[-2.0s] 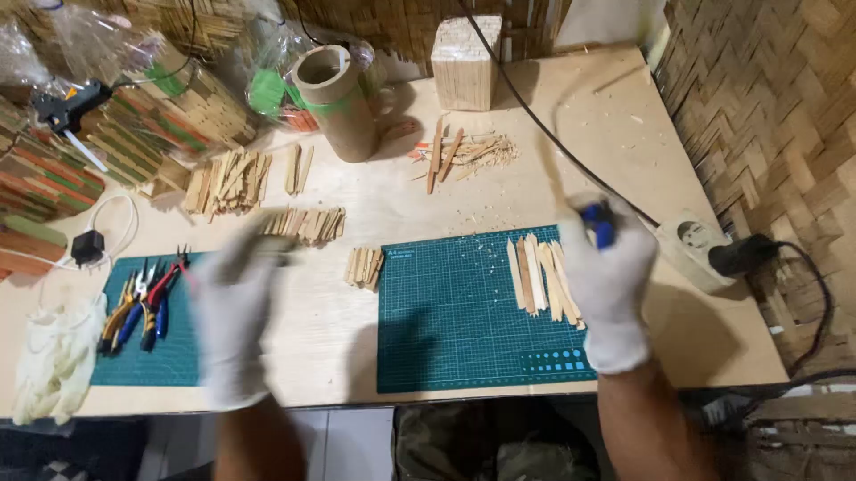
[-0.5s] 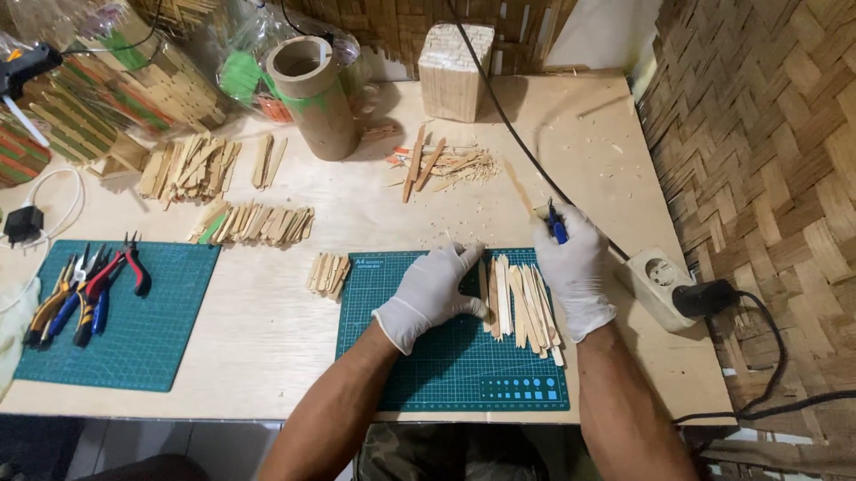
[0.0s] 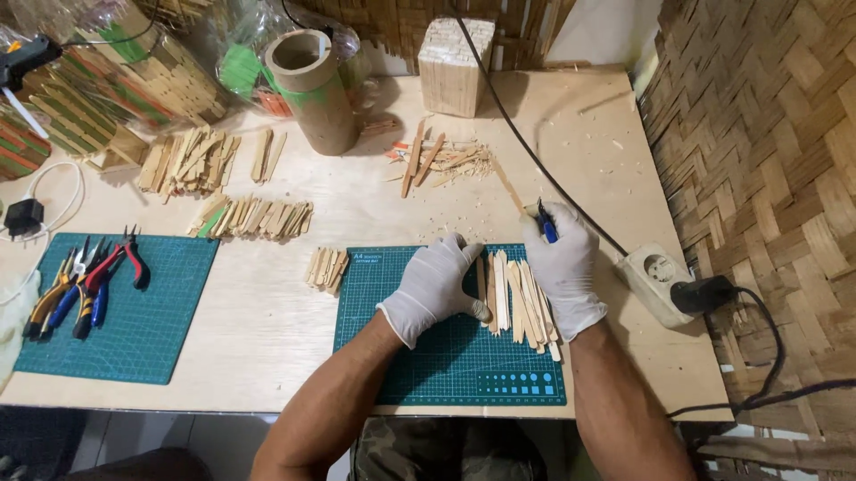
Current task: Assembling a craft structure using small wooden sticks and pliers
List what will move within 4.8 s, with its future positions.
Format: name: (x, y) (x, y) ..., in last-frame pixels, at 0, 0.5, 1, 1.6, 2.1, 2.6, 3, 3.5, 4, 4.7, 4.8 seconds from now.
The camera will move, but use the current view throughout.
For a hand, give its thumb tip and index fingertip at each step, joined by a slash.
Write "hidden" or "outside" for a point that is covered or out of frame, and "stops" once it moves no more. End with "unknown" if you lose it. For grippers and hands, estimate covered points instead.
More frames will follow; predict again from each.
blue-handled cutting pliers: (547, 224) (552, 219) (496, 247) (487, 256) (486, 253) (491, 251) (491, 258) (493, 263) (508, 244) (488, 252) (485, 251)
flat wooden craft stick: (510, 188) (517, 184) (460, 233) (449, 231) (447, 229) (445, 232) (440, 227) (436, 226) (447, 225) (448, 241) (443, 238)
left hand: (486, 322)/(480, 247) (486, 275)/(479, 244) (458, 229)/(446, 203) (450, 221)/(434, 193) (450, 221)/(435, 193) (450, 217)/(456, 207) (437, 206)/(444, 200) (437, 208)/(445, 205) (451, 220)/(449, 200) (438, 213)/(452, 210) (437, 210)/(450, 215)
right hand: (525, 218)/(529, 214) (518, 221)/(526, 215) (463, 258)/(466, 252) (463, 262)/(464, 253) (459, 261)/(462, 253) (452, 258)/(461, 253) (448, 255)/(457, 237) (448, 260)/(457, 246) (456, 243)/(472, 238) (446, 268)/(457, 258) (447, 266)/(455, 258)

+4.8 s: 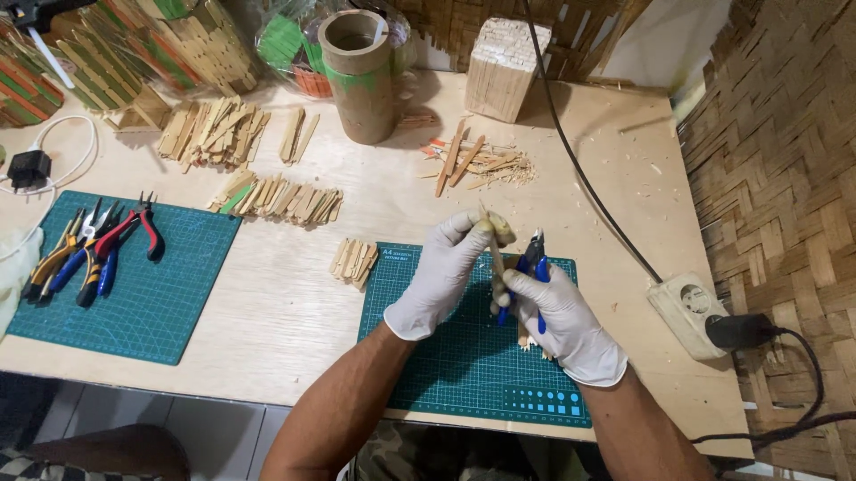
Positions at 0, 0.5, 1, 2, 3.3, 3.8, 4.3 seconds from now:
blue-handled cutting pliers: (532, 263) (590, 251) (575, 255) (537, 265) (525, 245) (521, 245) (540, 241)
flat wooden craft stick: (494, 246) (527, 251) (532, 257) (520, 244) (476, 239) (476, 226) (488, 229)
left hand: (496, 217)/(507, 223) (523, 253)/(524, 269) (529, 260)/(531, 269) (516, 243)/(526, 233) (468, 207)/(481, 206) (458, 199)/(469, 194) (465, 206)/(479, 196)
right hand: (491, 274)/(499, 267) (544, 240)/(553, 237) (525, 242)/(539, 237) (521, 255)/(523, 257) (484, 259)/(496, 254) (482, 259)/(489, 254) (503, 255)/(509, 251)

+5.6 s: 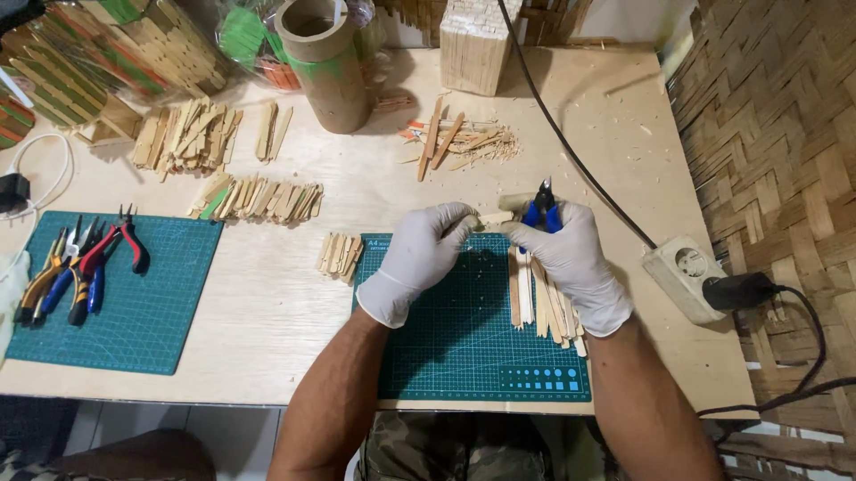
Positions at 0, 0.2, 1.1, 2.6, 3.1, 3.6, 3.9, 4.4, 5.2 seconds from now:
blue-handled cutting pliers: (543, 210) (541, 211) (530, 214) (498, 238) (497, 240) (493, 238) (493, 239) (492, 238) (496, 247)
flat wooden craft stick: (495, 218) (495, 221) (492, 209) (482, 204) (483, 204) (482, 203) (481, 204) (477, 203) (474, 219)
left hand: (475, 224)/(478, 225) (477, 225)/(479, 224) (483, 216)/(486, 211) (473, 211)/(479, 206) (473, 215)/(478, 209) (470, 215)/(474, 211) (470, 215)/(474, 212) (468, 215)/(473, 211) (460, 224)/(465, 215)
right hand: (487, 221)/(504, 209) (494, 215)/(504, 204) (510, 211)/(503, 202) (489, 230)/(485, 231) (487, 234)/(492, 249) (483, 232)/(493, 245) (480, 230)/(494, 248) (476, 231)/(489, 244) (482, 250)/(485, 234)

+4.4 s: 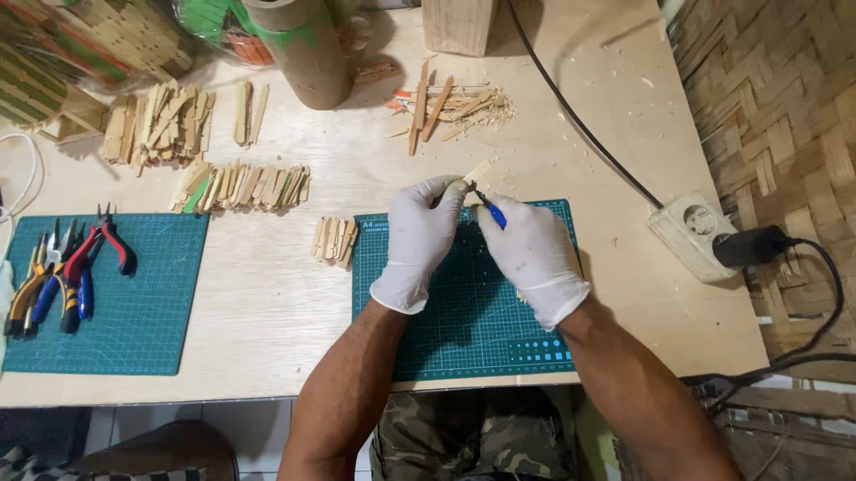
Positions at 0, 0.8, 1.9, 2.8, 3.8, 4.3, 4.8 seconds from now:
blue-handled cutting pliers: (492, 210) (497, 219) (497, 224) (500, 212) (566, 165) (567, 166) (575, 163)
flat wooden craft stick: (475, 174) (473, 191) (474, 206) (474, 190) (501, 189) stops
left hand: (465, 187)/(471, 183) (459, 198)/(463, 187) (459, 213)/(465, 203) (460, 193)/(467, 187) (477, 208)/(482, 199) stops
right hand: (475, 203)/(489, 216) (483, 223)/(485, 206) (482, 232)/(506, 236) (481, 223)/(509, 226) (522, 167)/(532, 175) (516, 168)/(526, 174) (531, 163)/(541, 170)

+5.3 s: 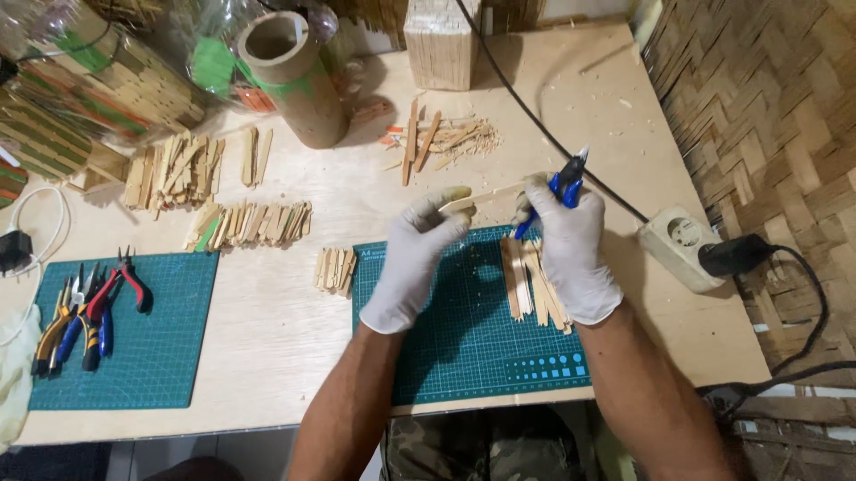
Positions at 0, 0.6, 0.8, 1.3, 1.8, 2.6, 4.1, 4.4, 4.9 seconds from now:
blue-handled cutting pliers: (566, 183) (507, 208) (525, 199) (540, 190) (555, 191) (490, 229) stops
flat wooden craft stick: (487, 196) (438, 197) (456, 204) (496, 204) (501, 201) (475, 184) (480, 190) stops
left hand: (480, 216)/(468, 187) (442, 192)/(442, 194) (469, 208)/(474, 215) (490, 227)/(495, 214) (484, 221)/(491, 213) (453, 207)/(466, 209) (460, 210)/(471, 215) stops
right hand: (522, 178)/(530, 188) (462, 212)/(477, 221) (472, 200)/(491, 205) (494, 195)/(507, 212) (511, 187)/(520, 192) (473, 225)/(475, 221) (471, 229)/(484, 239) stops

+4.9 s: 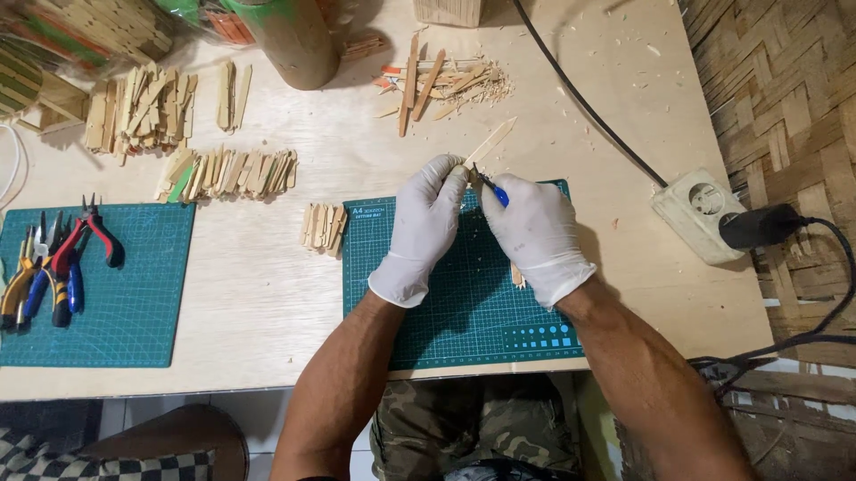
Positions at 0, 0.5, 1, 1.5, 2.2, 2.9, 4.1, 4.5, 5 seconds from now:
blue-handled cutting pliers: (494, 190) (498, 189) (506, 185) (558, 147) (546, 153) (495, 195) stops
flat wooden craft stick: (488, 143) (486, 139) (469, 120) (506, 156) (482, 160) (464, 161) stops
left hand: (466, 169)/(478, 174) (460, 164)/(475, 170) (445, 148)/(461, 154) (488, 173)/(493, 160) (473, 161)/(472, 167) (453, 153)/(444, 167) (455, 158)/(451, 169) stops
right hand: (477, 183)/(495, 198) (466, 196)/(491, 206) (490, 183)/(497, 184) (511, 145)/(519, 163) (499, 145)/(506, 161) (480, 196)/(481, 186) (476, 193)/(489, 196) stops

